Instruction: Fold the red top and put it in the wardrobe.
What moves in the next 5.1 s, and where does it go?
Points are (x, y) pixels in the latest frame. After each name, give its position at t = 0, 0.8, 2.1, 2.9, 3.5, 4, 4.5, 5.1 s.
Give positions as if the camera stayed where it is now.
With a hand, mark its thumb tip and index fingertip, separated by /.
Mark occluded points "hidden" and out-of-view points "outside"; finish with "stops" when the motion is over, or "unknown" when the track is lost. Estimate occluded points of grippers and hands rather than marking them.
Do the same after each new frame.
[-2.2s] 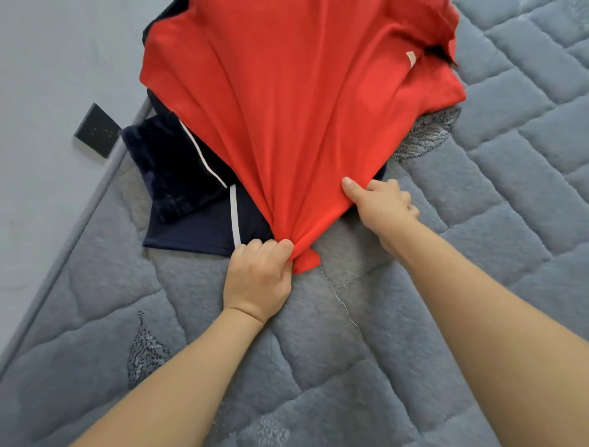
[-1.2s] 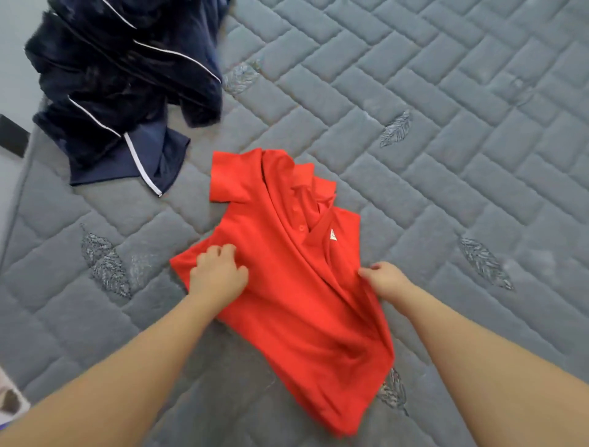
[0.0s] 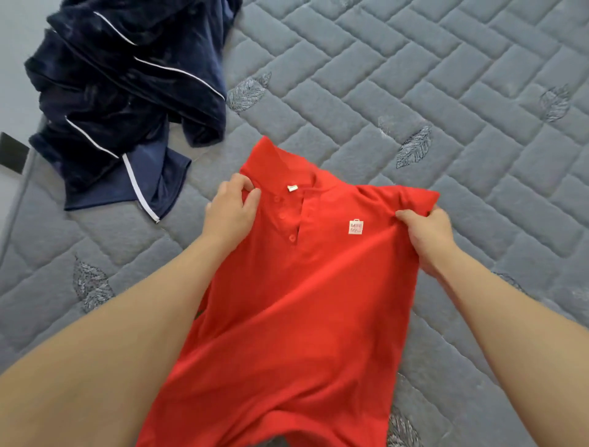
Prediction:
red polo shirt: (294, 323) (279, 316) (298, 283) (279, 294) (271, 278) (280, 302) (291, 297) (286, 306)
left hand: (257, 190)/(252, 191) (167, 237)/(122, 221) (249, 181)/(256, 181) (173, 227)/(149, 235) (155, 184)/(153, 182) (368, 276)/(374, 266) (442, 278)/(435, 277) (226, 315)/(194, 295)
right hand: (397, 212)/(401, 209) (302, 252)/(315, 225) (319, 191)/(331, 176) (238, 201)/(233, 176) (285, 203)/(284, 174) (412, 231)/(419, 223) (448, 221)/(456, 217) (337, 309)/(377, 279)

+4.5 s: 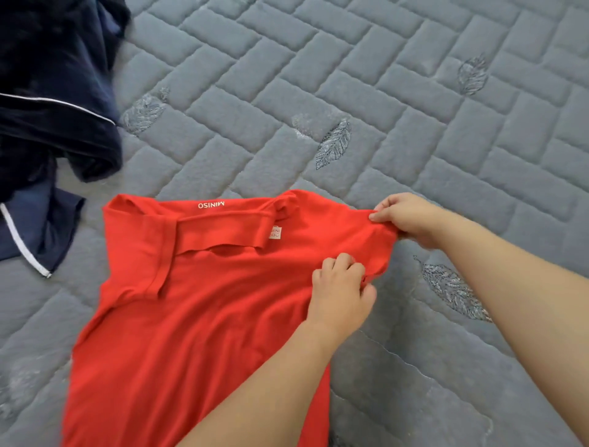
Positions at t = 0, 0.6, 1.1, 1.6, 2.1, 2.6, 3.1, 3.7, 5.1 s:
red polo shirt: (216, 332) (213, 342) (215, 334) (193, 321) (213, 268) (220, 273) (208, 280) (134, 287) (138, 365)
left hand: (366, 286)/(360, 285) (135, 371)/(95, 355) outside (63, 391)/(65, 393) (107, 257)/(84, 272) (103, 252)/(96, 270) (110, 247)/(91, 267) (65, 307)/(78, 302) (55, 394)/(40, 411)
right hand: (369, 220)/(373, 215) (263, 338)/(305, 296) outside (287, 364)/(280, 360) (283, 227)/(319, 239) (191, 214)/(205, 185) (134, 207)/(158, 205) (32, 194)/(48, 205) (152, 271)/(150, 269)

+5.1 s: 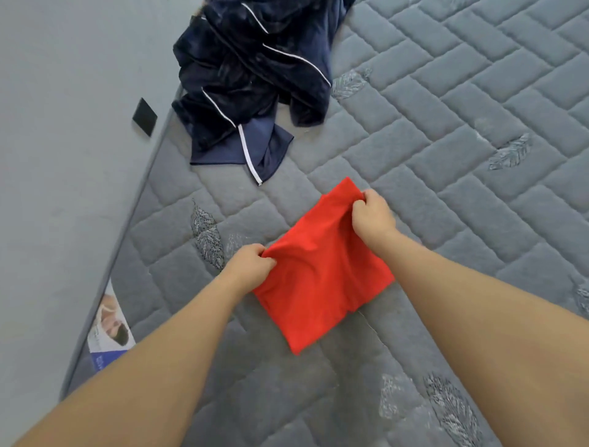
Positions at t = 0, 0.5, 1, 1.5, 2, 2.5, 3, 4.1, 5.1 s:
red polo shirt: (322, 267) (328, 272) (480, 230) hidden hidden hidden hidden hidden hidden
left hand: (272, 262)/(268, 267) (293, 267)/(286, 268) (482, 148)/(494, 157) unknown
right hand: (361, 203)/(353, 202) (332, 202)/(340, 210) outside unknown

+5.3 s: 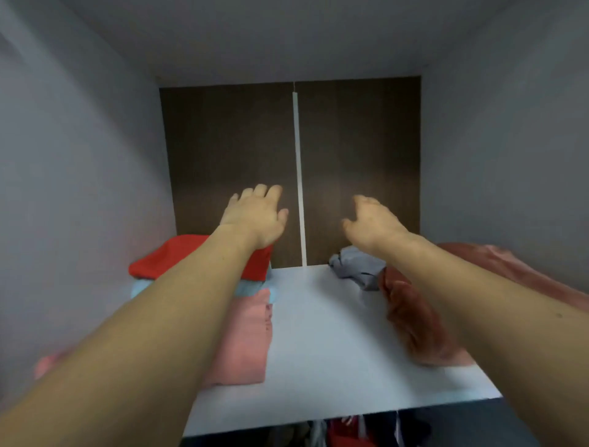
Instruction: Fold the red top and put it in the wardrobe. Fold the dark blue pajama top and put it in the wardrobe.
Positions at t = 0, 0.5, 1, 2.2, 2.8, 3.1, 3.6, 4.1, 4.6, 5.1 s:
left hand: (285, 207)/(278, 185) (583, 216)/(550, 158) unknown
right hand: (345, 218)/(356, 199) outside unknown

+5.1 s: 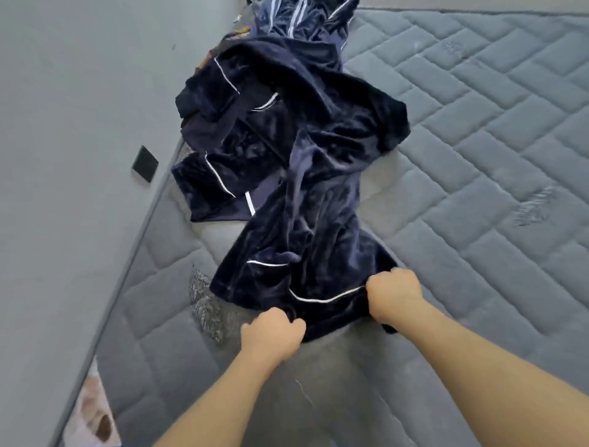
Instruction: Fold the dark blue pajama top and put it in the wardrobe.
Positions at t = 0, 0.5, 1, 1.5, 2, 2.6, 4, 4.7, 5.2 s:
dark blue velvet pajama top: (308, 184) (397, 332) (308, 353) (308, 404) outside outside outside outside outside
left hand: (294, 323)/(285, 336) (320, 337)/(294, 316) (251, 390)/(235, 362) (299, 377)/(324, 350) outside (451, 352)/(405, 336) (511, 241)/(498, 207) (469, 275)/(443, 258) (523, 175)/(504, 140)
right hand: (378, 297)/(376, 298) (434, 330)/(433, 318) (377, 309)/(385, 301) (283, 281)/(302, 281) outside outside outside outside/(581, 308) outside

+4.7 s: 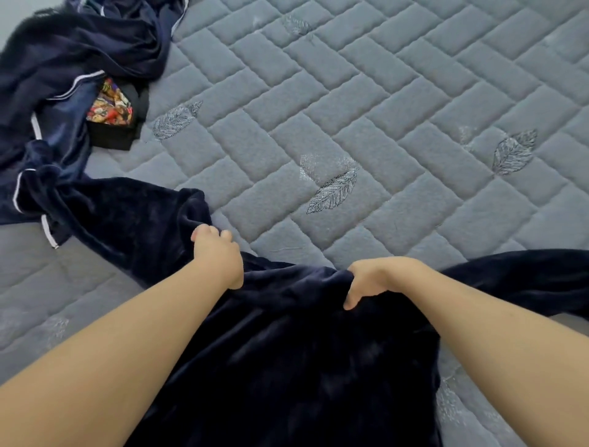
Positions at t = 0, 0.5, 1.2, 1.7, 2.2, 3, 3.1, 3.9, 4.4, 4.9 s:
dark blue velvet pajama top: (308, 355) (311, 280) (306, 309) (319, 232) (417, 236) (386, 253) (386, 253) (386, 253) (254, 298) (233, 293)
left hand: (228, 268)/(222, 250) (262, 164)/(246, 127) (286, 260)/(261, 221) (478, 229)/(480, 210) (549, 220)/(530, 202) (519, 254)/(506, 226) (525, 253)/(510, 224) (213, 252)/(196, 234) (100, 208)/(94, 212) (65, 205)/(51, 215)
right hand: (345, 308)/(350, 291) (416, 171)/(437, 133) (346, 244)/(350, 216) outside outside outside (582, 331)/(588, 296) (251, 263)/(255, 227) (213, 229)/(219, 198) (218, 230)/(222, 198)

